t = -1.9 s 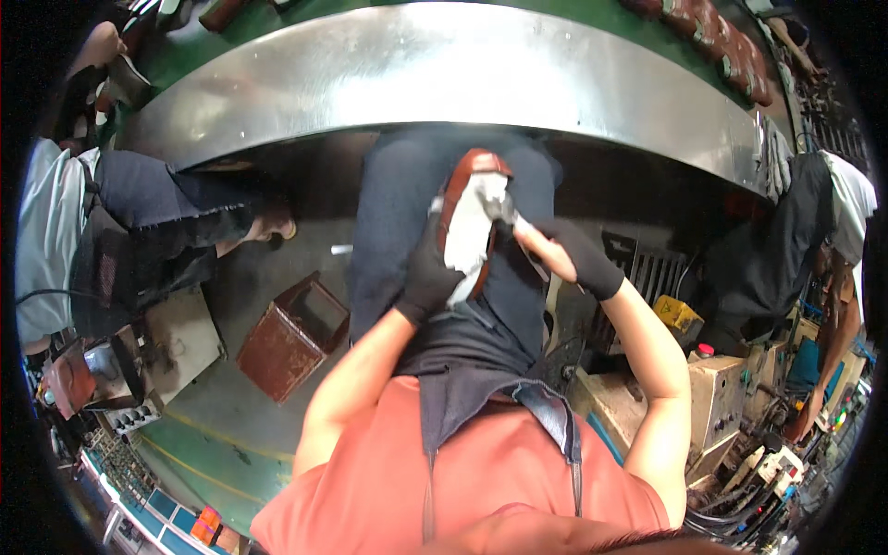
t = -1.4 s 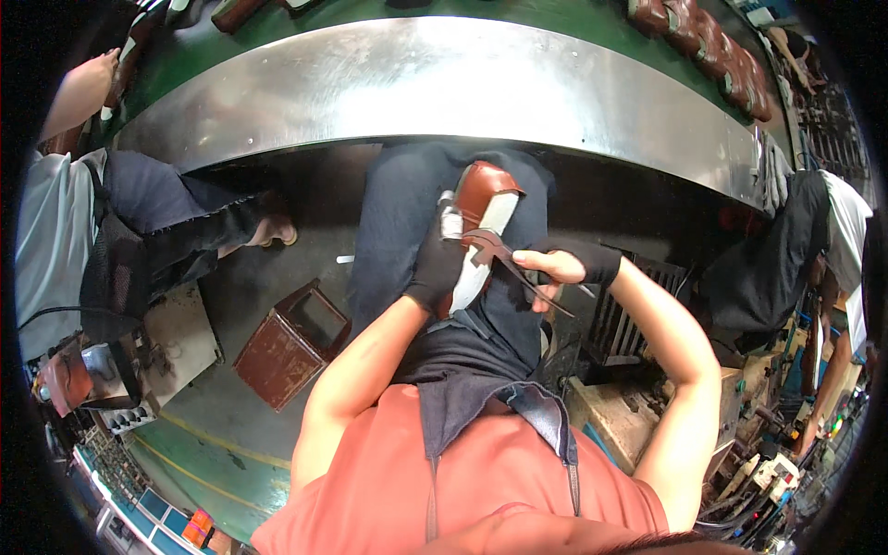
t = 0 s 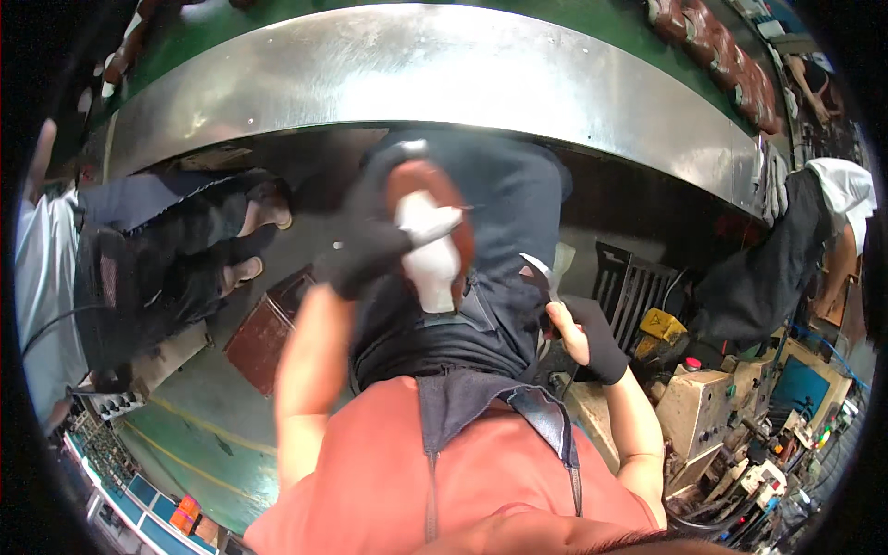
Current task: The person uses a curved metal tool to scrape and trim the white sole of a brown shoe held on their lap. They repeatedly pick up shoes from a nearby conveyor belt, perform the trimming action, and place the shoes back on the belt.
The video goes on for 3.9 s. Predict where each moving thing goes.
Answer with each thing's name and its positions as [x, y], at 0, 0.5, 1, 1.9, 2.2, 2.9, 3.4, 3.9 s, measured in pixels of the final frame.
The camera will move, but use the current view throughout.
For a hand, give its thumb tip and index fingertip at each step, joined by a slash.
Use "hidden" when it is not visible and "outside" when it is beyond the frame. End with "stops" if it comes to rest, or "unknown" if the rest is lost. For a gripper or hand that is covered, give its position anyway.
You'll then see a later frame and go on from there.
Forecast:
curved metal lasting pliers: [541, 280] [483, 268] [500, 264] [510, 246] [458, 337] [532, 237] [514, 247] [514, 244]
brown shoe with white sole: [430, 236] [487, 219] [491, 218] [486, 223] [480, 225] [469, 228] outside outside
left hand: [430, 226]/[409, 170] [470, 276]/[444, 234] [469, 247]/[451, 211] [479, 228]/[467, 198] [470, 229]/[470, 204] [482, 250]/[460, 188] outside outside
right hand: [547, 307]/[547, 324] [497, 280]/[523, 282] [512, 274]/[537, 278] [531, 261]/[551, 250] [480, 320]/[497, 298] [541, 262]/[537, 276] [517, 261]/[508, 287] [521, 261]/[509, 291]

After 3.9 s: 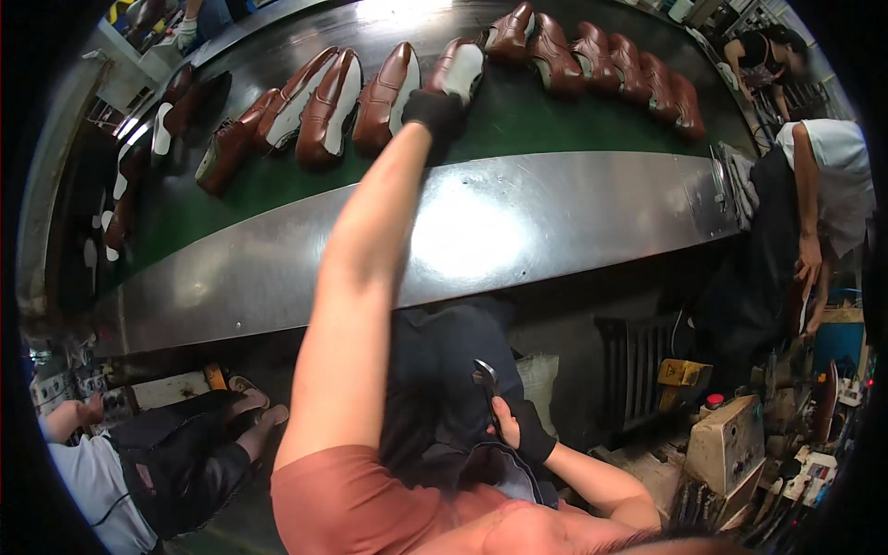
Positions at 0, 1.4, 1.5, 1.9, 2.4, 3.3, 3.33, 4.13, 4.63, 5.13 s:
curved metal lasting pliers: [487, 384] [445, 417] [464, 478] hidden hidden [474, 405] [470, 404] [472, 417] [472, 433] [501, 434]
brown shoe with white sole: [454, 75] [430, 406] [436, 452] [450, 464] [451, 476] [454, 395] [456, 396] [444, 390] [453, 390] [368, 425]
left hand: [465, 108]/[464, 68] [397, 392]/[433, 387] [409, 442]/[433, 416] [393, 431]/[431, 408] [449, 481]/[444, 445] [449, 418]/[431, 396] [448, 418]/[432, 395] [453, 432]/[420, 397] [462, 430]/[438, 401] [378, 421]/[340, 387]
right hand: [495, 400]/[493, 423] [446, 439]/[438, 430] [463, 466]/[456, 459] [495, 479]/[490, 472] [498, 498]/[498, 481] [482, 416]/[502, 413] [483, 414]/[504, 410] [484, 429]/[497, 429] [479, 442]/[487, 437] [516, 451]/[526, 453]

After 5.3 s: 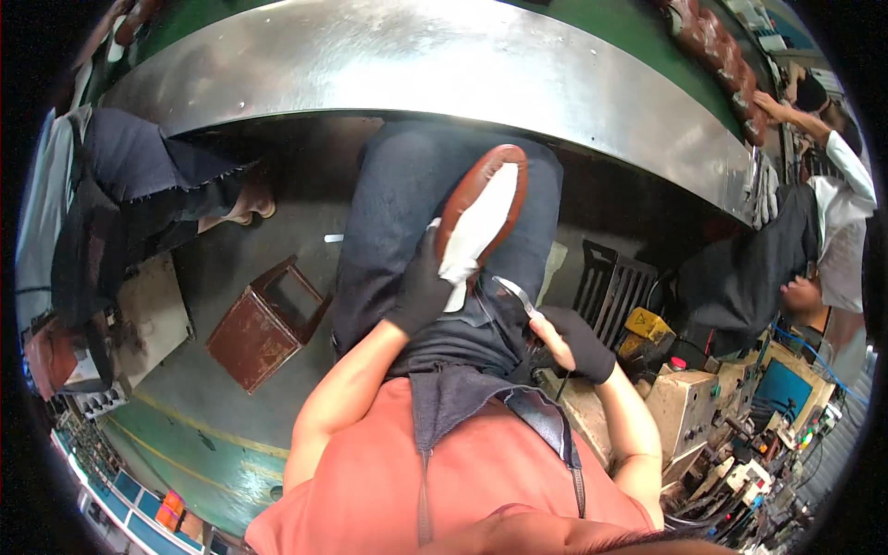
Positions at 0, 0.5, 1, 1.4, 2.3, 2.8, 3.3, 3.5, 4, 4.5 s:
curved metal lasting pliers: [516, 296] [476, 255] [480, 261] [485, 251] [472, 279] [529, 278] [528, 267] [527, 268] [532, 264] [538, 248]
brown shoe with white sole: [480, 219] [472, 207] [466, 198] [472, 216] [473, 218] [486, 210] [652, 1] stops
brown shoe with white sole: outside outside outside outside outside outside outside outside [495, 23] [493, 216]
left hand: [462, 258]/[444, 227] [459, 269]/[437, 225] [451, 237]/[430, 204] [460, 245]/[469, 214] [476, 263]/[458, 206] [487, 234]/[473, 198] [612, 38]/[613, 21] [602, 16]/outside [419, 52]/[411, 24] [496, 216]/[505, 178]
right hand: [534, 320]/[535, 328] [492, 267]/[517, 258] [495, 286]/[516, 276] [505, 267]/[510, 277] [483, 301]/[506, 286] [525, 291]/[506, 313] [528, 284]/[509, 303] [530, 285]/[511, 305] [536, 281]/[506, 297] [534, 275]/[512, 295]

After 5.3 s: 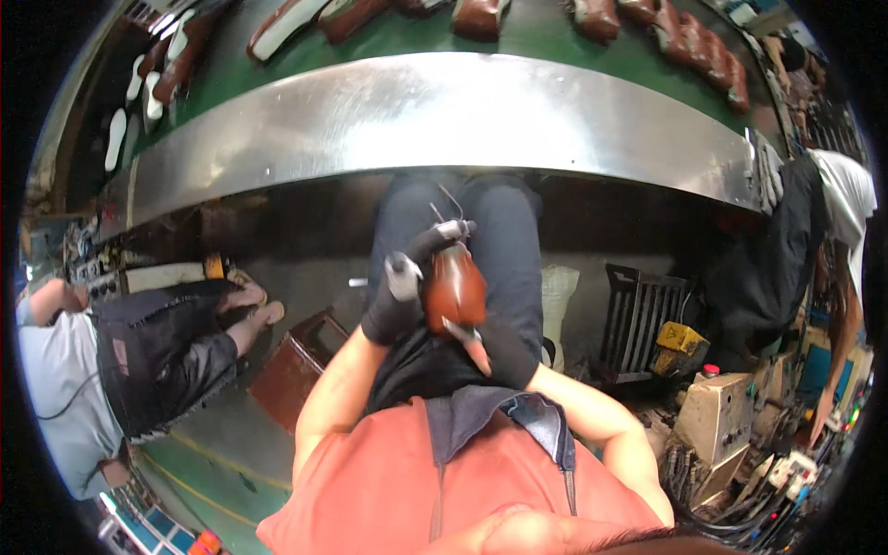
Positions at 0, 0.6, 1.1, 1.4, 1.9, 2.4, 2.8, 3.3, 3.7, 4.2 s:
curved metal lasting pliers: [462, 332] [488, 274] [502, 268] [492, 262] [489, 274] [497, 258] [509, 301] [488, 317] [533, 310] [496, 318]
brown shoe with white sole: [454, 287] [472, 256] [485, 263] [480, 247] [475, 259] [478, 263] [475, 273] [474, 268] [412, 287] [494, 264]
left hand: [413, 255]/[462, 238] [449, 245]/[467, 233] [494, 290]/[455, 250] [488, 285]/[451, 245] [481, 290]/[444, 242] [475, 248]/[459, 222] [455, 296]/[456, 290] [483, 324]/[471, 290] [418, 274]/[396, 227] [489, 327]/[462, 278]
right hand: [464, 343]/[454, 323] [498, 310]/[494, 317] [511, 272]/[535, 278] [509, 272]/[532, 267] [502, 285]/[524, 286] [520, 277]/[548, 271] [521, 320]/[527, 326] [497, 323]/[508, 317] [544, 334]/[552, 343] [510, 330]/[531, 328]

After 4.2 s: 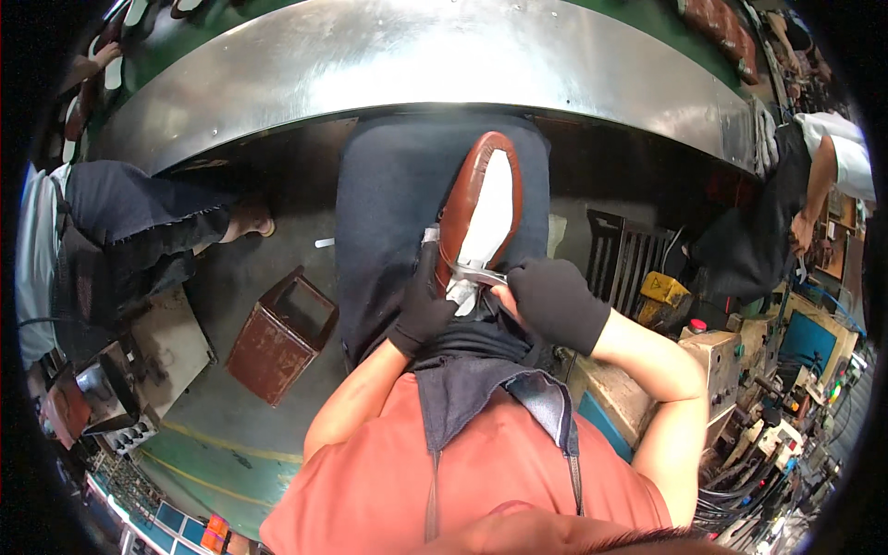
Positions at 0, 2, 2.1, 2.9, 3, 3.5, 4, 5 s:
curved metal lasting pliers: [480, 276] [461, 255] [454, 264] [508, 238] [510, 238] [506, 236] [516, 232] [456, 196]
brown shoe with white sole: [479, 218] [462, 214] [465, 212] outside outside stops
brown shoe with white sole: hidden hidden hidden outside outside outside outside [459, 206]
left hand: [473, 286]/[440, 232] [470, 230]/[452, 186] [475, 245]/[453, 185] [601, 28]/[602, 22] [591, 40]/[595, 32] outside [330, 53]/[331, 32] [431, 111]/[472, 145]
right hand: [497, 290]/[520, 286] [510, 286]/[514, 275] [500, 290]/[500, 267] [517, 257]/[497, 266] [519, 259]/[500, 279] [519, 256]/[506, 275] [522, 254]/[494, 257] [467, 219]/[453, 249]

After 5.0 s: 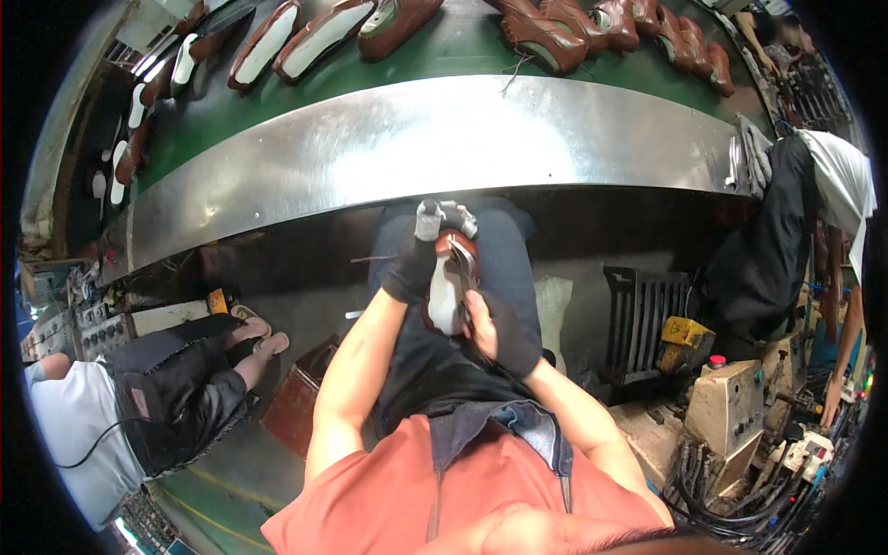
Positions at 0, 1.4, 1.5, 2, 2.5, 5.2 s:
curved metal lasting pliers: [459, 271] [476, 293] [478, 269] [475, 284] [472, 276] [495, 301]
left hand: [428, 204]/[466, 227] [427, 274]/[432, 264] [445, 277]/[426, 255] [474, 314]/[437, 275] [448, 274]/[427, 255] [431, 270]/[465, 270]
right hand: [469, 289]/[461, 316] [490, 307]/[483, 330] [488, 267]/[479, 300] [488, 298]/[514, 293] [491, 295]/[516, 283] [511, 322]/[526, 333]

